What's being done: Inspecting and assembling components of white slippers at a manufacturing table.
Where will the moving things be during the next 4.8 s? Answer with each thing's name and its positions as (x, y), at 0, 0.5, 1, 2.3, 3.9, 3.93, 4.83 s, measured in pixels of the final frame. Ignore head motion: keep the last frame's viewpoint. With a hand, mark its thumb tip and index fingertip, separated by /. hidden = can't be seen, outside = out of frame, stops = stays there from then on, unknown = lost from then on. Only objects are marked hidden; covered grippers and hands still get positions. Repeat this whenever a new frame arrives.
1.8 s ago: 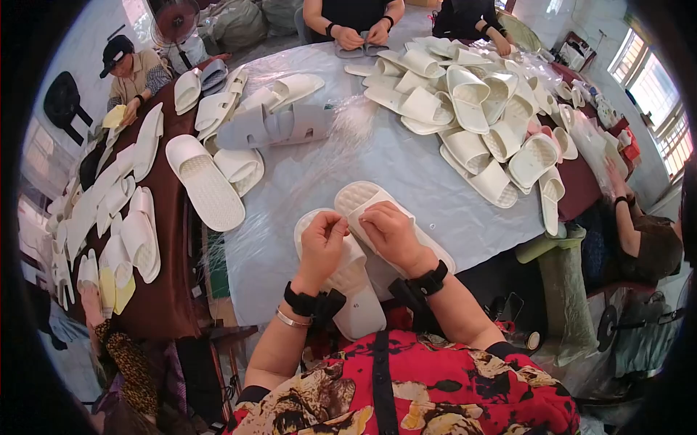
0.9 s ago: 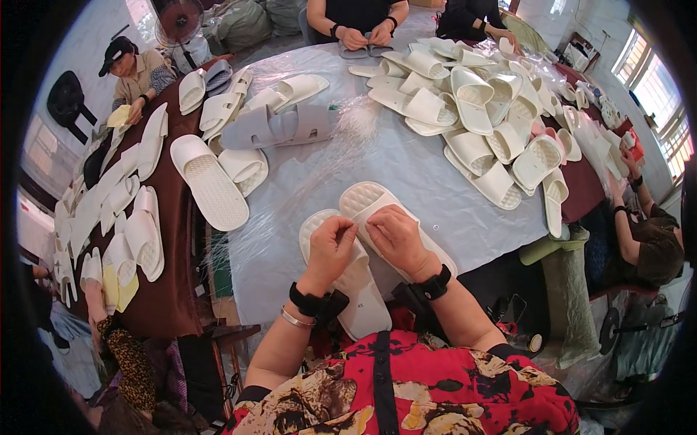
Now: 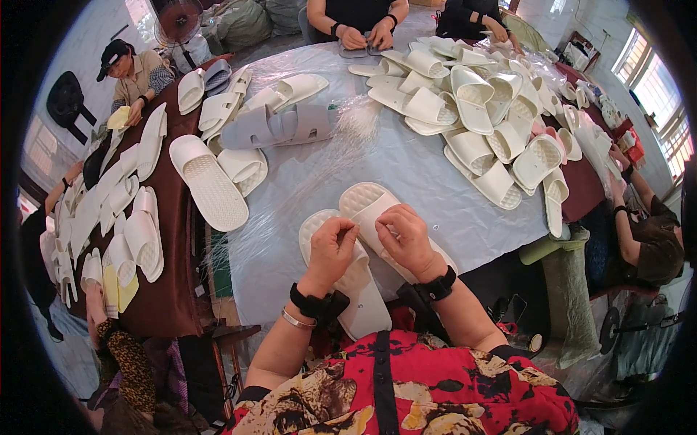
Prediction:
left hand: (356, 229)/(353, 229) (356, 230)/(353, 228) (359, 233)/(358, 232) (361, 243)/(361, 238) (306, 236)/(303, 231) (306, 236)/(305, 231) (311, 236)/(311, 233)
right hand: (380, 225)/(383, 222) (383, 226)/(385, 220) (379, 229)/(382, 224) (379, 239)/(380, 232) (395, 267)/(401, 254) (392, 266)/(398, 254) (374, 270)/(385, 244)

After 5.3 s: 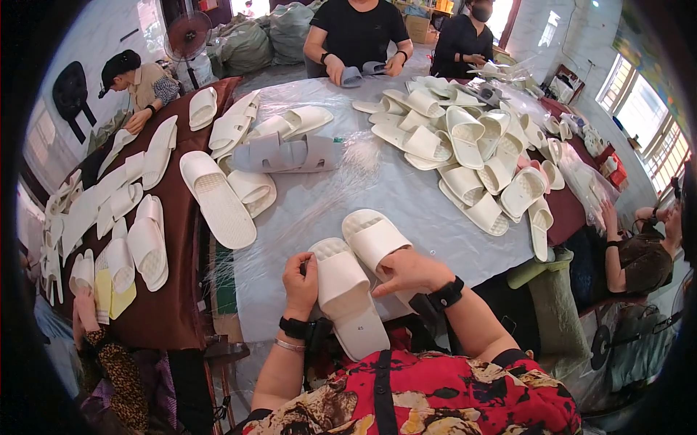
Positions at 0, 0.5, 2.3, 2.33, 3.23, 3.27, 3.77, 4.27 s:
white slipper: (218, 200) (218, 200) (216, 202) (215, 203) (344, 280) (345, 280) (417, 286) (324, 264)
white slipper: hidden hidden hidden hidden (324, 220) (324, 218) (370, 251) (370, 251)
left hand: (313, 258)/(314, 257) (313, 260)/(311, 258) (221, 216)/(213, 213) (221, 215)/(215, 211) (307, 238)/(330, 234) (307, 235)/(329, 230) (333, 235)/(317, 217) unknown
right hand: (375, 296)/(388, 277) (371, 278)/(379, 276) (408, 269)/(410, 266) (408, 269)/(411, 266) (379, 317)/(352, 312) (379, 318)/(353, 313) (444, 290)/(442, 277) (378, 265)/(378, 238)

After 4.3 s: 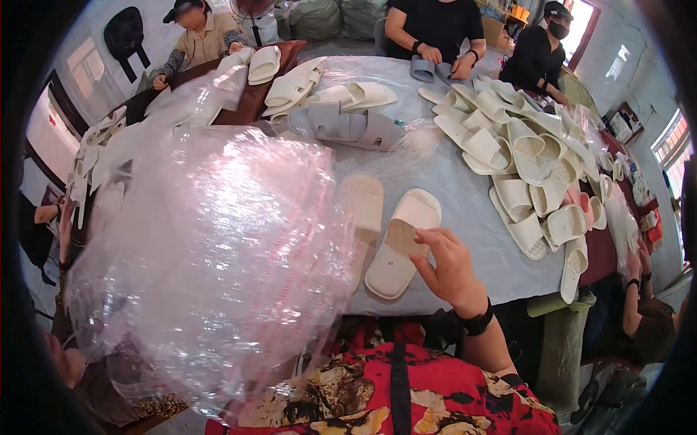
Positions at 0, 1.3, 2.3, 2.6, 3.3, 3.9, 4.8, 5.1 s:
bundle of clear plastic bags: hidden (261, 233) (465, 98) (586, 108) (647, 199) (610, 179) (614, 185) (621, 187)
right hand: (412, 258)/(420, 231) (314, 308)/(280, 244) (542, 210)/(549, 198) (601, 197)/(612, 185) (635, 229)/(636, 224) (594, 233)/(596, 240) (593, 243)/(604, 234) (579, 243)/(589, 231)

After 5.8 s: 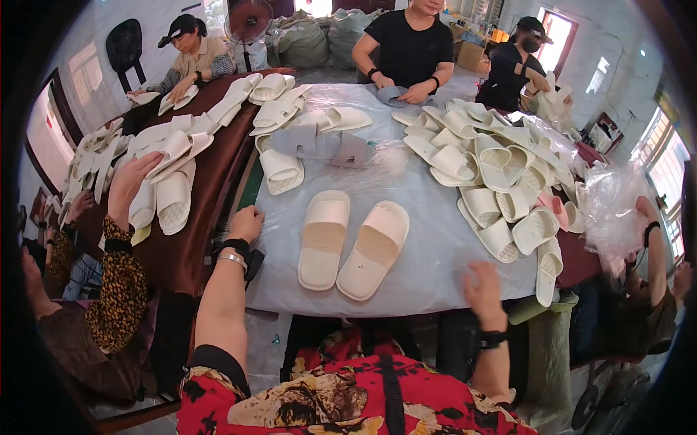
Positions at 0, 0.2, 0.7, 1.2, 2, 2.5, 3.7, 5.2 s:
left hand: (263, 214)/(258, 216) (259, 216)/(253, 215) (259, 220)/(255, 220) (251, 204)/(247, 208) (242, 182)/(242, 186) (254, 206)/(252, 206) (228, 145)/(232, 153) (359, 165)/(362, 172)
right hand: (466, 278)/(471, 265) (424, 282)/(429, 270) (427, 283)/(430, 275) (430, 282)/(433, 276) (431, 281)/(432, 275) (428, 286)/(431, 280) (423, 287)/(427, 281) (433, 294)/(443, 301)

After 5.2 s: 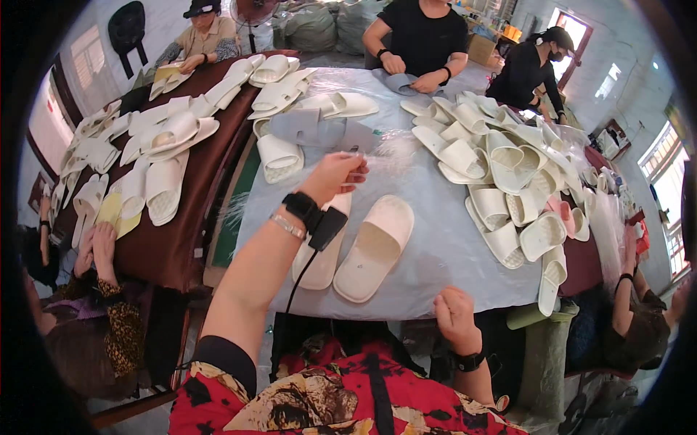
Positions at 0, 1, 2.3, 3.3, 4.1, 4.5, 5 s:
white slipper: (319, 250) (319, 250) (319, 250) (319, 250) (319, 250) (324, 233) (334, 283)
bundle of clear plastic ties: (365, 165) (340, 163) (340, 163) (328, 182) (381, 149) (365, 154) (365, 154)
left hand: (361, 157)/(364, 165) (384, 194)/(387, 199) (329, 262)/(327, 250) (314, 185)/(313, 183) (360, 163)/(366, 160) (332, 218)/(332, 198) (327, 258)/(304, 246)
right hand: (433, 301)/(444, 309) (446, 293)/(446, 289) (570, 293)/(564, 293) (440, 285)/(447, 290) (438, 290)/(445, 291) (448, 283)/(448, 277) (418, 279)/(414, 271)

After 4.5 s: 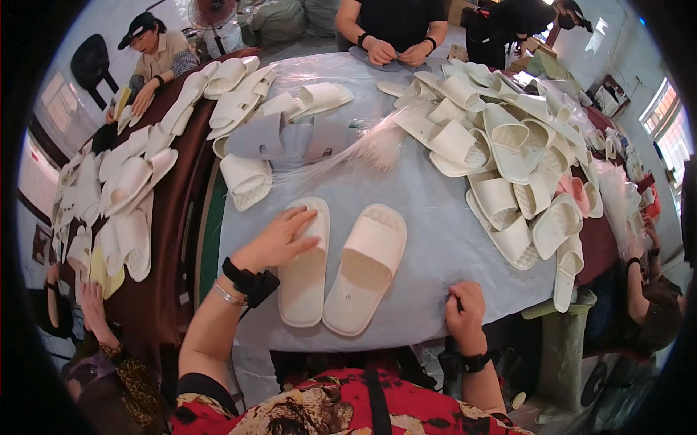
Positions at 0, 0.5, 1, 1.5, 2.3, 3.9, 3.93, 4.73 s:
white slipper: (304, 263) (322, 317) (355, 314) (350, 307) (363, 300) (361, 290) (363, 290) (334, 306)
left hand: (314, 240)/(312, 216) (313, 287)/(290, 273) (349, 290)/(352, 288) (347, 290)/(356, 282) (350, 289)/(357, 278) (317, 271)/(318, 263) (317, 271)/(317, 263) (323, 236)/(320, 227)
right hand: (451, 295)/(452, 289) (416, 300)/(410, 294) (370, 304)/(368, 301) (369, 295)/(363, 286) (384, 305)/(382, 304) (410, 343)/(390, 342) (410, 345)/(390, 344) (341, 365)/(329, 357)

